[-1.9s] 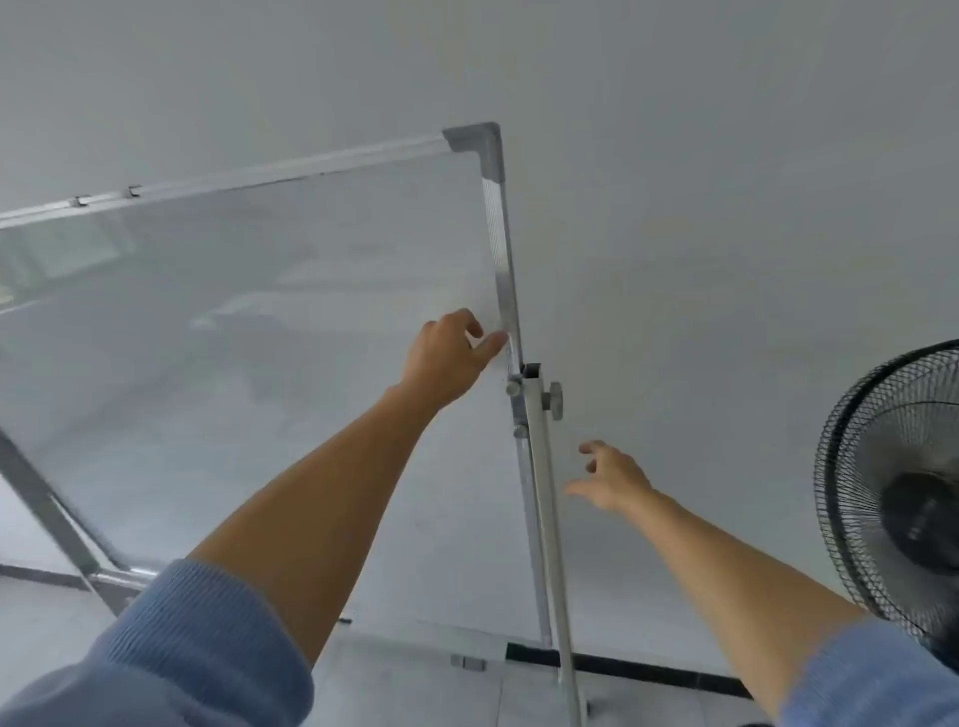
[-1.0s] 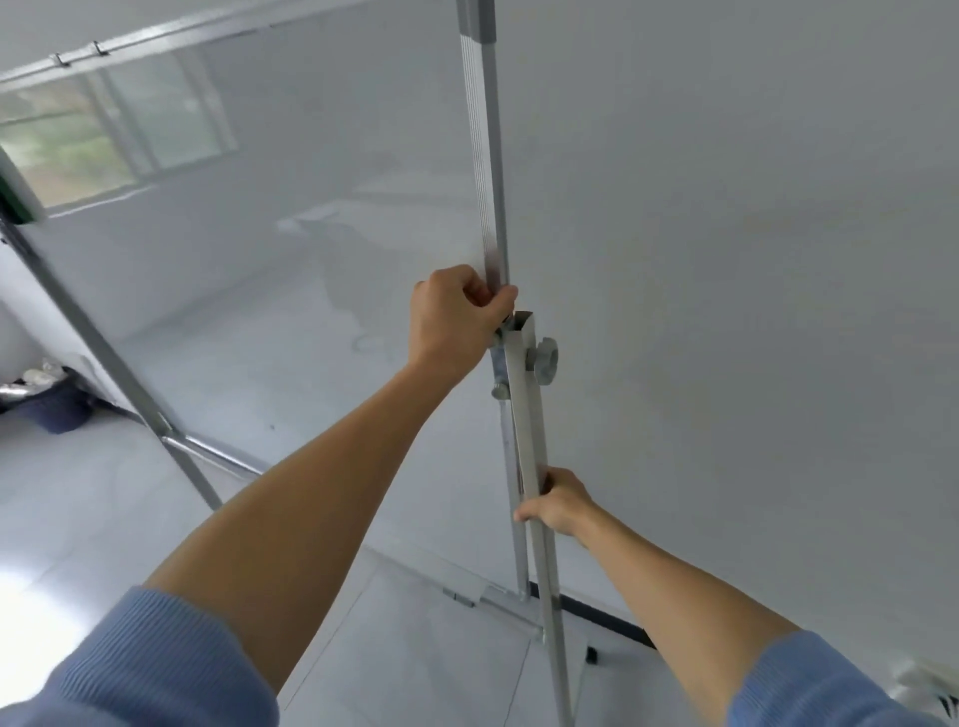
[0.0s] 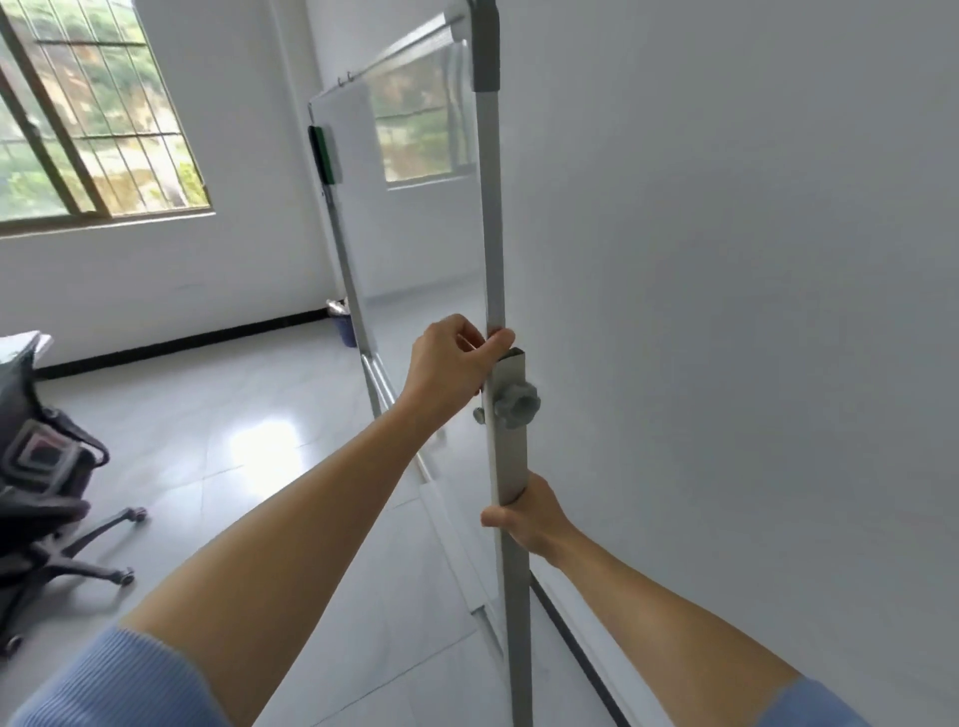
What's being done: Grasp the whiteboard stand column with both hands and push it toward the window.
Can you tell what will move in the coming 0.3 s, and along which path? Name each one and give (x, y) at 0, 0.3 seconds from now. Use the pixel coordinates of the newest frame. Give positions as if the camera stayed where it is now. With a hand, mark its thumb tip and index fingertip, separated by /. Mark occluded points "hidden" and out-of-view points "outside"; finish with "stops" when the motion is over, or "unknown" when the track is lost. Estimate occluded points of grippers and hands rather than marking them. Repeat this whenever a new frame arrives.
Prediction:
whiteboard on wheeled stand: (420, 285) (417, 307)
left hand: (513, 329)/(487, 351) (476, 289)/(450, 272)
right hand: (481, 522)/(494, 503) (463, 485)/(475, 467)

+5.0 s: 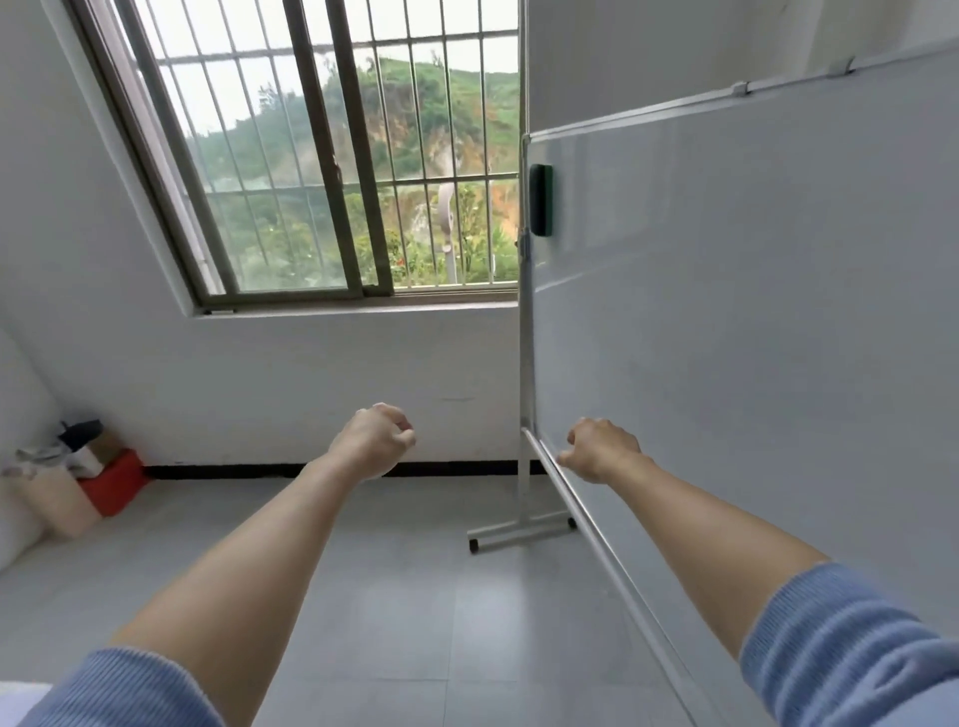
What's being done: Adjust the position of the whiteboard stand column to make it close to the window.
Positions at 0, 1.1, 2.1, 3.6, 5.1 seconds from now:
whiteboard on wheeled stand: (779, 390) (761, 390) (703, 508) (383, 422) (246, 338)
left hand: (410, 430)/(414, 442) (527, 233)/(539, 245) (413, 266)/(424, 287) (204, 274)/(216, 282) (67, 270)/(81, 279)
right hand: (562, 452)/(572, 442) (518, 340)/(531, 342) (422, 356)/(452, 363) (251, 339)/(259, 348) (109, 333)/(115, 338)

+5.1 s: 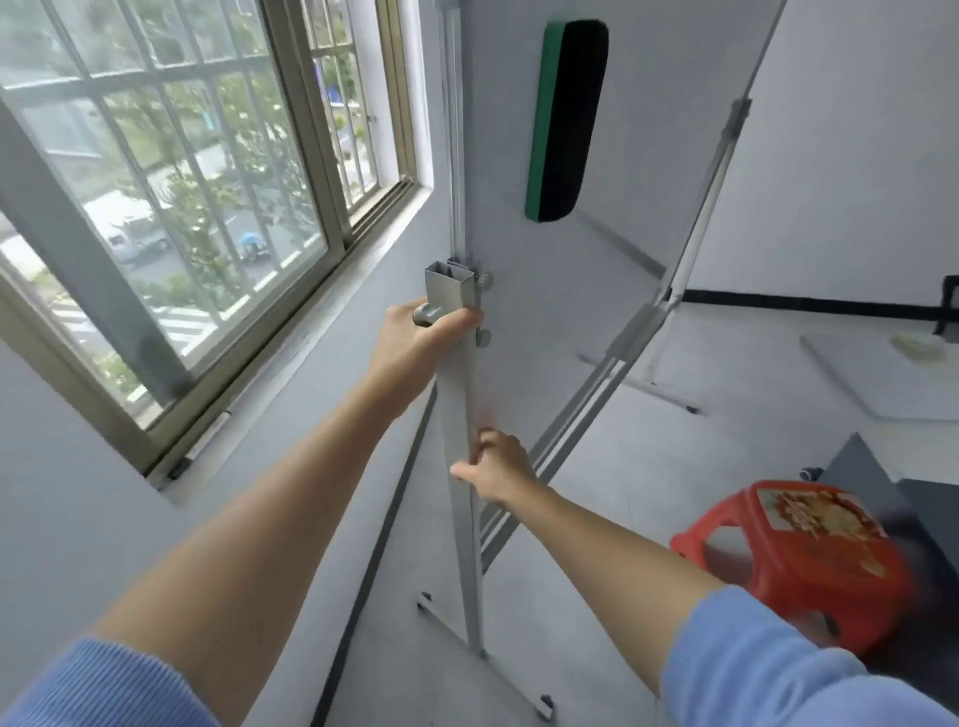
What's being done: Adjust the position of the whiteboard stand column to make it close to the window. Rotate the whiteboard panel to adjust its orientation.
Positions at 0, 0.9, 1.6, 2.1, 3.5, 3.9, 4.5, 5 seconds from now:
whiteboard on wheeled stand: (599, 240) (484, 371) (409, 257) (409, 257) (409, 257) (379, 243) (265, 276) (231, 317)
left hand: (480, 320)/(469, 338) outside/(141, 669) outside (519, 697)/(493, 694) (657, 238)/(648, 237) (615, 221)/(607, 222) (489, 220)/(482, 220) (441, 192)/(430, 220)
right hand: (453, 466)/(467, 460) outside outside (578, 544)/(572, 504) (657, 235)/(664, 224) (616, 217)/(619, 212) (500, 210)/(498, 211) (467, 208)/(459, 202)

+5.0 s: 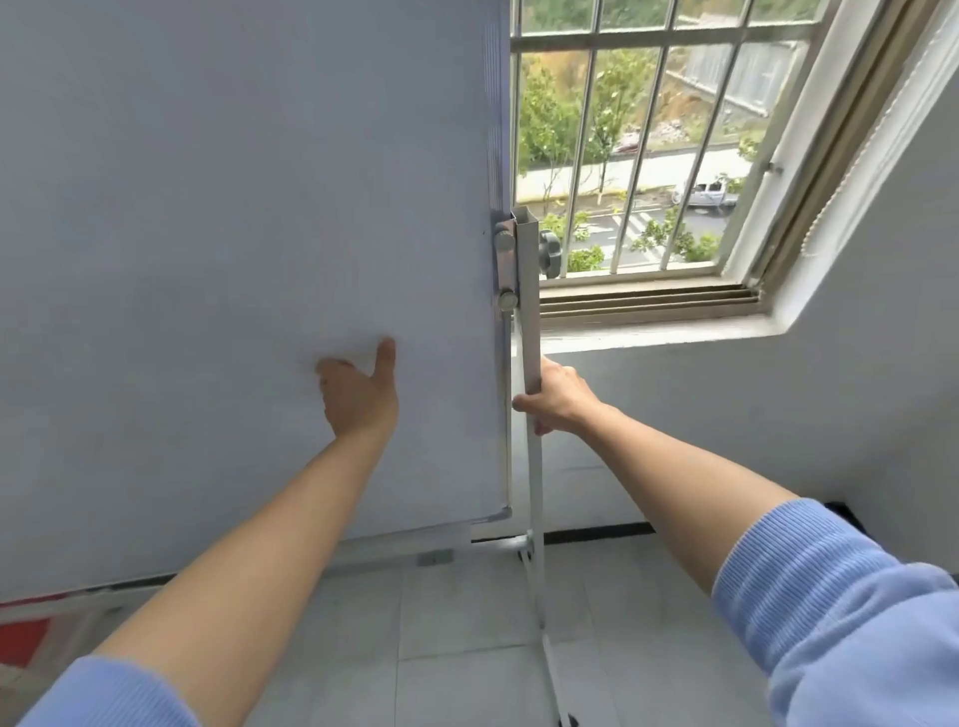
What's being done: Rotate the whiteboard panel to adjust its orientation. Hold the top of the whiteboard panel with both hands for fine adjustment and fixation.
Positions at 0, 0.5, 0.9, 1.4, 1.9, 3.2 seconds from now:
whiteboard on wheeled stand: (180, 300) (131, 314) (116, 298) (116, 298) (116, 298) (181, 339)
left hand: (385, 343)/(340, 367) (372, 341)/(312, 374) (285, 440)/(241, 427) outside outside outside
right hand: (520, 400)/(522, 381) (516, 411)/(520, 387) (492, 496)/(520, 489) outside outside outside

